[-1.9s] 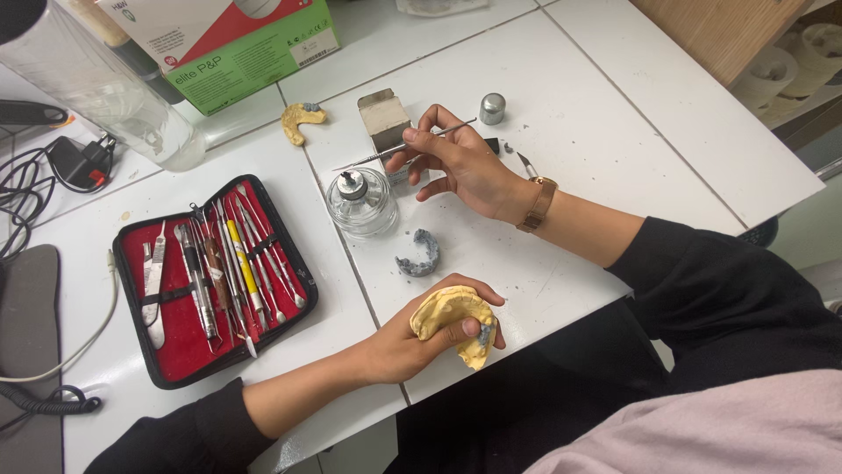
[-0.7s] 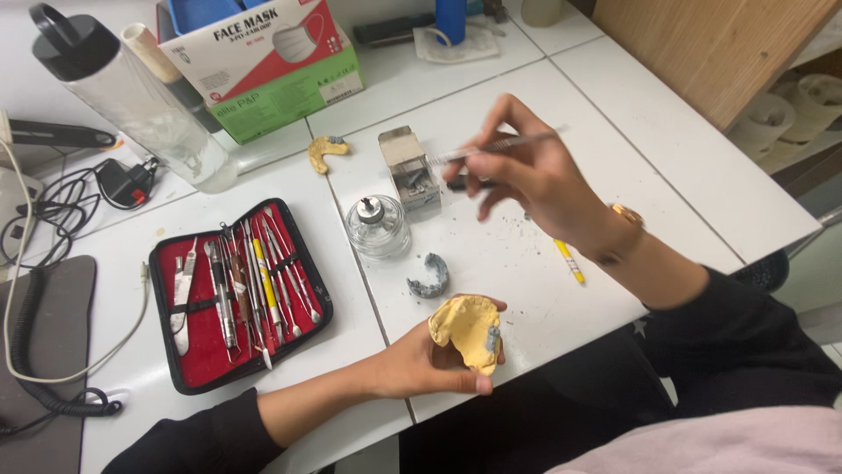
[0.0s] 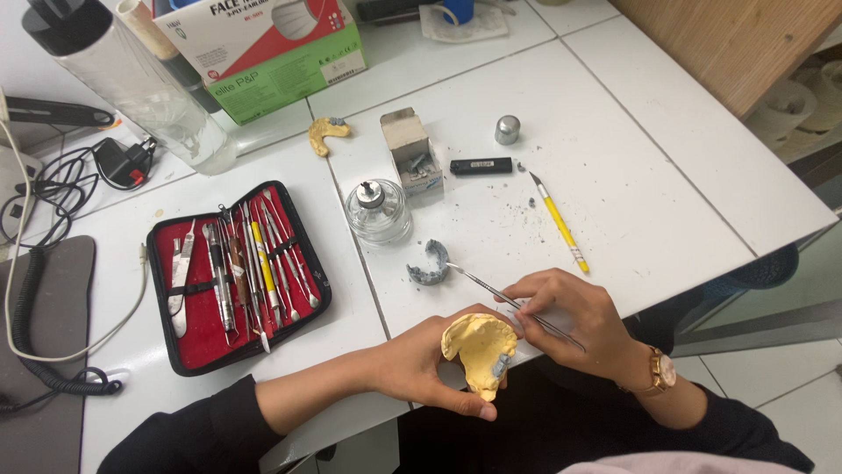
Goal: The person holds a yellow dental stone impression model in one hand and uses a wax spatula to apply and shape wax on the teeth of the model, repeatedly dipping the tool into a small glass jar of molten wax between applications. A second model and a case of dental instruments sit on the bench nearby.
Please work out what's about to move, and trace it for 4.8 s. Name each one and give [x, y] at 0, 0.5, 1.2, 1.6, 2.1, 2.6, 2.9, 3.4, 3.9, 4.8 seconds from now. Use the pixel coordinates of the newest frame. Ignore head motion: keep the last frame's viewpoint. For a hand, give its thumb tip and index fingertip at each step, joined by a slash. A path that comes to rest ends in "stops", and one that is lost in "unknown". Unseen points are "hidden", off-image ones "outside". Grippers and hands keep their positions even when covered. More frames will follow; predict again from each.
metal wax spatula: [516, 305] [504, 306] [520, 324] [513, 325] [512, 314] [448, 234] [437, 211] [443, 229] [527, 329] [512, 324]
curved gray-blue wax piece: [430, 266] [430, 266] [466, 271] stops
left hand: [486, 417]/[518, 333] [486, 418]/[513, 334] [486, 421]/[513, 337] [482, 425]/[512, 344] [484, 427]/[512, 346] [487, 422]/[509, 350] [488, 414]/[509, 339] [487, 423]/[509, 349] [480, 428]/[505, 351] [479, 427]/[502, 349]
right hand: [521, 320]/[529, 311] [502, 324]/[510, 310] [510, 331]/[526, 327] [504, 339]/[520, 333] [513, 331]/[524, 324] [463, 252]/[470, 246] [435, 222]/[441, 215] [451, 245]/[456, 234] [525, 336]/[536, 331] [511, 337]/[525, 331]

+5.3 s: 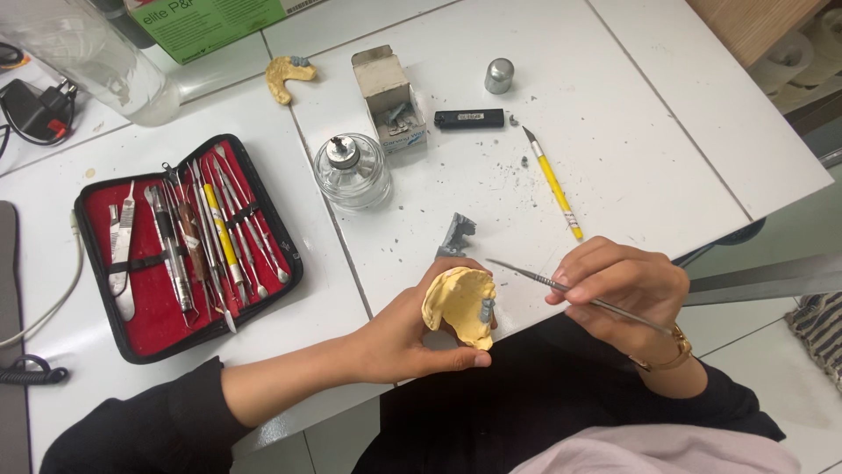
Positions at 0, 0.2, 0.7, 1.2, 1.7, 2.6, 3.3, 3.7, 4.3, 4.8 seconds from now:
metal wax spatula: [579, 294] [567, 290] [601, 296] [596, 306] stops
right hand: [570, 300]/[574, 291] [570, 300]/[559, 285] [617, 306]/[579, 289] [606, 316]/[567, 299] [602, 320]/[564, 302] [597, 327]/[559, 307] [595, 327]/[557, 307] [598, 322]/[560, 305] [601, 324]/[563, 306] [605, 322]/[566, 305]

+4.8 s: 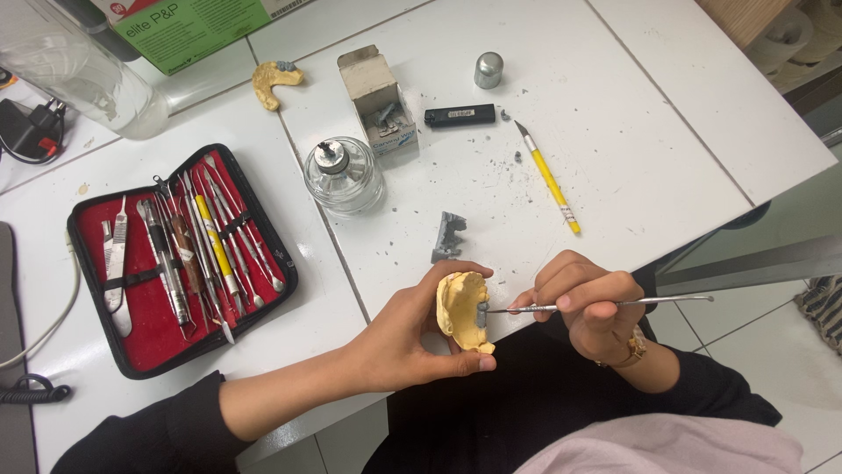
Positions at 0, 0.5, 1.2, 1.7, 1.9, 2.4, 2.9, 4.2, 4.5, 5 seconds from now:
metal wax spatula: [600, 304] [601, 308] [601, 307] [600, 303] [600, 306] [599, 271] [488, 159] [403, 126] stops
right hand: [607, 316]/[567, 299] [608, 322]/[563, 305] [610, 322]/[562, 307] [609, 316]/[569, 298] [610, 319]/[565, 303] [633, 265]/[597, 264] [509, 154]/[501, 158] [429, 111]/[412, 121] [433, 112]/[419, 122] [428, 122]/[423, 126]

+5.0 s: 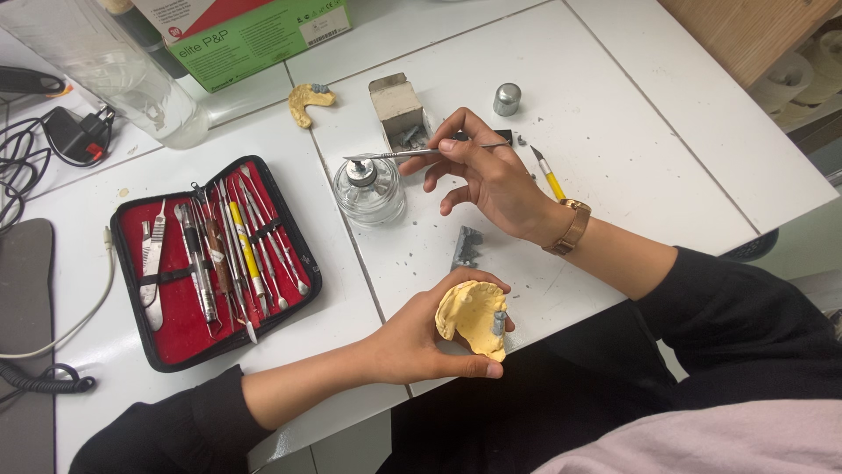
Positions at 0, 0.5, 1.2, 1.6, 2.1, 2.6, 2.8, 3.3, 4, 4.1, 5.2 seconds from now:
large yellow dental stone model: [474, 316] [478, 328] [474, 331] stops
metal wax spatula: [426, 151] [425, 152] [560, 282] [541, 292] [527, 306] [515, 309] [515, 303] [515, 300] [505, 297] [505, 296] [446, 196]
curved gray-blue wax piece: [466, 249] [466, 249] [466, 249] [466, 249] [464, 249] [457, 247] [453, 243] [445, 249] [441, 241] stops
left hand: [498, 375]/[508, 292] [495, 389]/[513, 303] [488, 394]/[511, 307] [485, 397]/[508, 315] stops
right hand: [448, 143]/[443, 147] [445, 142]/[443, 148] [563, 288]/[577, 283] [541, 298]/[563, 303] [521, 309]/[544, 314] [511, 313]/[531, 325] [509, 308]/[526, 314] [508, 307]/[526, 310] [501, 306]/[517, 307] [501, 306]/[516, 305] [443, 205]/[455, 196]

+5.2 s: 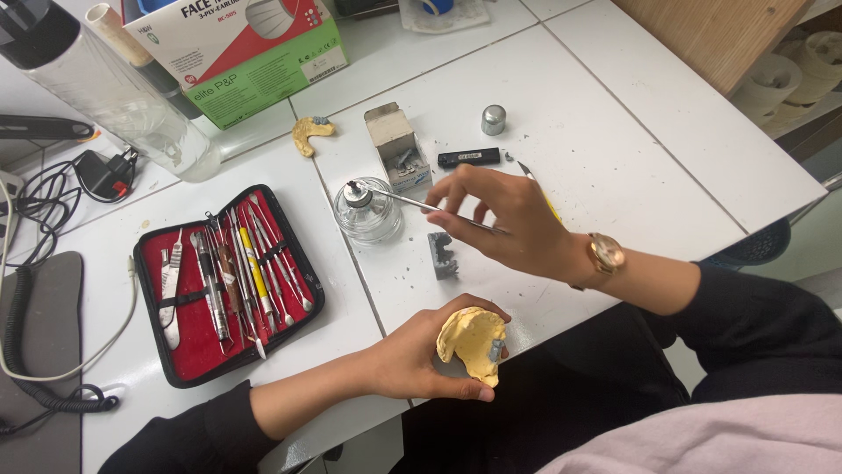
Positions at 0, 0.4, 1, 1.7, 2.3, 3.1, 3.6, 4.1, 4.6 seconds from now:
large yellow dental stone model: [472, 342] [468, 323] [457, 319] [460, 326] stops
metal wax spatula: [439, 211] [467, 209] [570, 294] [579, 305] stops
left hand: [489, 401]/[505, 322] [495, 378]/[493, 299] [497, 366]/[464, 301] [497, 378]/[466, 311] stops
right hand: [437, 219]/[448, 210] [479, 221]/[470, 191] [585, 296]/[566, 292] [587, 310]/[559, 307] [587, 315]/[556, 311] stops

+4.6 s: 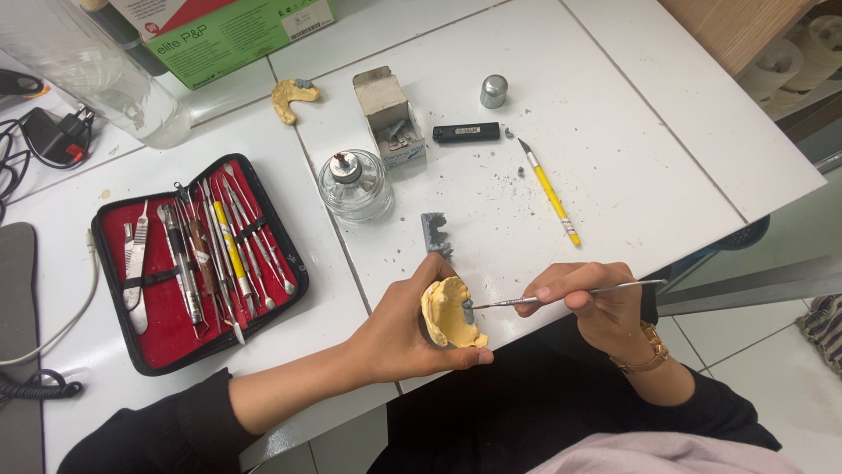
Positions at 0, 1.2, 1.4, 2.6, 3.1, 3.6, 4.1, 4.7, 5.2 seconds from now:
metal wax spatula: [568, 294] [571, 295] [571, 296] [570, 292] [567, 293] [568, 293] [573, 291] [562, 231] [452, 193]
right hand: [575, 303]/[547, 298] [581, 302]/[552, 299] [580, 305]/[550, 300] [579, 299]/[550, 298] [576, 301]/[547, 297] [575, 303]/[547, 298] [585, 297]/[556, 294] [565, 232]/[565, 221] [435, 194]/[450, 183]

